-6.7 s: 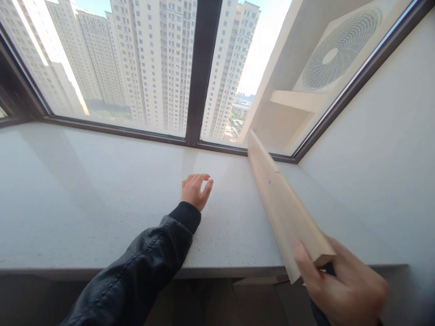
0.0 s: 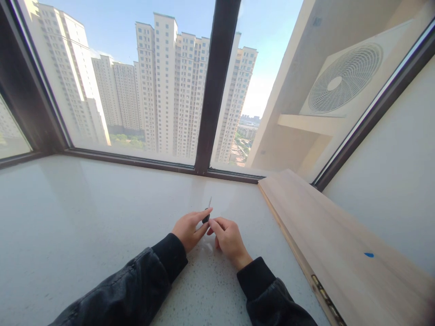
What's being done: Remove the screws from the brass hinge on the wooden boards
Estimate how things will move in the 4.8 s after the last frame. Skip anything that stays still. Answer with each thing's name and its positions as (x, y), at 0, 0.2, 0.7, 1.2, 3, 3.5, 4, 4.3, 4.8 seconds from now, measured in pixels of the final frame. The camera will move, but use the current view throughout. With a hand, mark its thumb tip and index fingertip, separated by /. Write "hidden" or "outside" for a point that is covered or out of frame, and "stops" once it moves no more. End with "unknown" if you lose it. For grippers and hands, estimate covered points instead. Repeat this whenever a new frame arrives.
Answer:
hinged wooden boards: (343, 254) (343, 254) (343, 254) (343, 254) (343, 254) (343, 254) (331, 276) (320, 294) (308, 309)
black-handled screwdriver: (206, 216) (205, 219) (194, 214) (210, 230) (293, 188) (286, 202) (277, 219) (271, 230) (255, 247)
left hand: (208, 223)/(212, 210) (209, 227)/(209, 217) (203, 222)/(198, 216) (213, 240)/(213, 236) (211, 227)/(201, 237) (201, 215)/(194, 224) (202, 215)/(197, 223) (210, 224)/(210, 226) (249, 247)/(262, 247)
right hand: (207, 221)/(206, 223) (209, 221)/(208, 222) (216, 216)/(217, 215) (213, 218)/(211, 220) (289, 192)/(295, 192) unknown

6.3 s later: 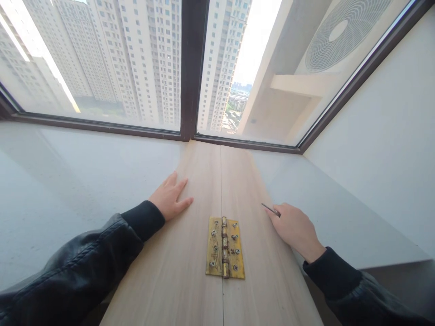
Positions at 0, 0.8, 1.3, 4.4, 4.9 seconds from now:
hinged wooden boards: (222, 226) (206, 214) (195, 231) stops
black-handled screwdriver: (273, 211) (255, 204) (235, 166) (185, 201) (188, 198)
small metal screw: (215, 224) (215, 224) (215, 224) (185, 210) (183, 210)
left hand: (191, 197)/(185, 179) (169, 199)/(161, 181) (169, 191)/(160, 174) (189, 183)/(178, 190) unknown
right hand: (268, 212)/(276, 216) (251, 202)/(257, 211) (225, 172)/(230, 174) (181, 203)/(177, 198) (189, 187)/(181, 195)

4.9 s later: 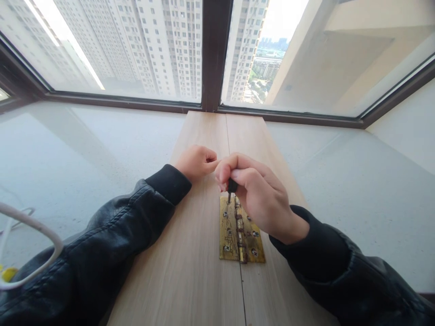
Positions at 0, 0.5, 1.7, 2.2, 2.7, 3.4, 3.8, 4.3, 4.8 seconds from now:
black-handled screwdriver: (232, 187) hidden hidden (224, 182) (228, 189) (225, 191) (221, 198) (226, 192) (223, 192)
right hand: (230, 171)/(223, 183) (210, 195)/(216, 180) (217, 190)/(225, 205) (223, 162)/(219, 177) (220, 181)/(228, 186) (228, 186)/(215, 188) (219, 199)/(213, 212) (231, 173)/(212, 195) (227, 190)/(220, 188)

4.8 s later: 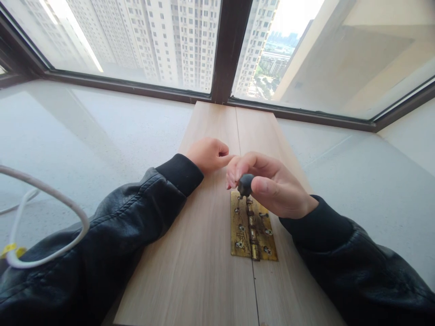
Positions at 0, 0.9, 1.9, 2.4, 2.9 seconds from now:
black-handled screwdriver: (245, 186) (256, 185) (264, 177) (262, 190) (261, 184)
right hand: (253, 185)/(241, 182) (266, 176)/(248, 174) (269, 155)/(250, 181) (267, 155)/(241, 191) (266, 161)/(243, 190)

